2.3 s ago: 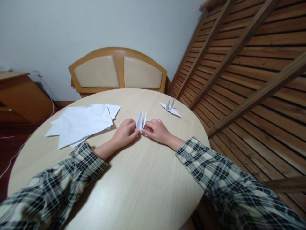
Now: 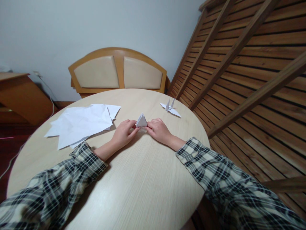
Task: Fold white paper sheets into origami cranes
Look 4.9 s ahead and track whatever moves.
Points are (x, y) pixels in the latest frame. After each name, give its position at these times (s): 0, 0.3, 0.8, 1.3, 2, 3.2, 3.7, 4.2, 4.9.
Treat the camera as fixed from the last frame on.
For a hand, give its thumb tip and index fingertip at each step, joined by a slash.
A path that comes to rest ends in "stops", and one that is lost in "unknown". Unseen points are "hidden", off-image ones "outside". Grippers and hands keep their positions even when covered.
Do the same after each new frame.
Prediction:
white origami paper crane: (142, 122) (141, 125) (141, 131) (142, 131) (141, 124) stops
left hand: (138, 128)/(138, 128) (138, 126)/(134, 133) (139, 128)/(133, 136) (140, 130)/(135, 136) (140, 129)/(137, 129) (138, 129)/(139, 126) stops
right hand: (143, 128)/(146, 130) (142, 130)/(147, 134) (141, 132)/(147, 132) (144, 125)/(150, 133) (144, 126)/(146, 122) (148, 128)/(142, 127) (146, 129)/(138, 127) stops

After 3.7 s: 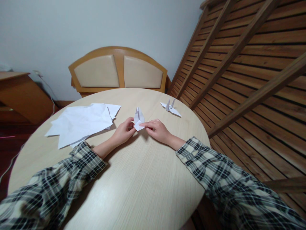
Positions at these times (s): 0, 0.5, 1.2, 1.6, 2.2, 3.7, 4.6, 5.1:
white origami paper crane: (139, 121) (140, 124) (140, 123) (139, 123) (140, 125) (142, 129) (142, 129) (140, 123)
left hand: (138, 128)/(138, 124) (137, 127)/(138, 123) (135, 124)/(137, 124) (138, 125)/(138, 126) (140, 127)/(137, 130) (141, 130)/(139, 133) (142, 130)/(139, 133) (138, 126)/(138, 125)
right hand: (146, 128)/(139, 126) (146, 129)/(138, 129) (146, 127)/(138, 127) (147, 129)/(140, 131) (143, 125)/(146, 129) (141, 129)/(149, 134) (141, 128)/(149, 133) (144, 124)/(147, 129)

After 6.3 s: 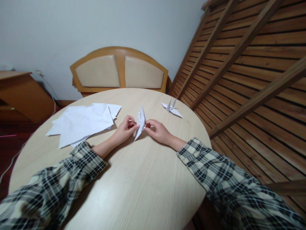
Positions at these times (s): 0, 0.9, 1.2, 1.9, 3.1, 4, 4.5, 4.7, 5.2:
left hand: (139, 126)/(135, 123) (139, 125)/(138, 130) (137, 124)/(139, 128) (139, 125)/(140, 127) (141, 129)/(141, 131) (140, 128)/(141, 129) (138, 127)/(141, 127) (139, 127)/(141, 126) (135, 124)/(138, 127)
right hand: (144, 128)/(143, 127) (142, 130)/(140, 126) (143, 129)/(139, 126) (147, 125)/(147, 118) (146, 127)/(148, 127) (145, 129)/(139, 126) stops

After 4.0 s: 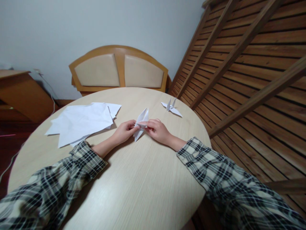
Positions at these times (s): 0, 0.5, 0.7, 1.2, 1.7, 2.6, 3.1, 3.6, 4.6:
left hand: (140, 127)/(140, 128) (138, 126)/(140, 126) (138, 126)/(141, 125) (135, 123)/(137, 126) (137, 122)/(136, 126) (141, 128)/(136, 132) stops
right hand: (145, 128)/(138, 125) (146, 130)/(136, 125) (145, 130)/(136, 124) (145, 129)/(136, 126) (146, 132)/(138, 133) (141, 128)/(145, 133) (141, 129)/(146, 133) (141, 129)/(146, 132) (144, 124)/(151, 131)

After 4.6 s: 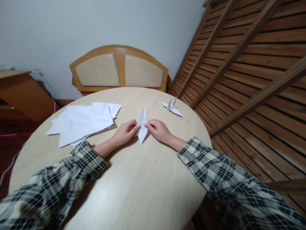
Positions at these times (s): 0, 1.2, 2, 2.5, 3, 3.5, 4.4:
white origami paper crane: (143, 126) (145, 130) (145, 131) stops
left hand: (141, 127)/(136, 131) (143, 131)/(139, 135) (143, 132)/(138, 136) (143, 132)/(138, 136) (143, 133)/(139, 136) (144, 133)/(140, 137) (137, 122)/(139, 117)
right hand: (144, 124)/(152, 131) (145, 127)/(148, 110) (146, 124)/(148, 123) (148, 121)/(149, 123) (148, 120)/(149, 121) (153, 114)/(151, 122) (143, 127)/(142, 130)

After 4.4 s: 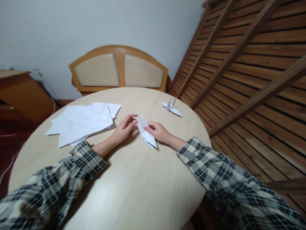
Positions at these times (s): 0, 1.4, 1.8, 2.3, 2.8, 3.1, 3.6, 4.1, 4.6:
left hand: (136, 122)/(139, 117) (138, 126)/(138, 124) (137, 125)/(135, 126) (136, 124)/(133, 126) (138, 124)/(137, 123) (137, 122)/(135, 125) (138, 122)/(139, 126) (137, 121)/(135, 127) (133, 117)/(133, 126)

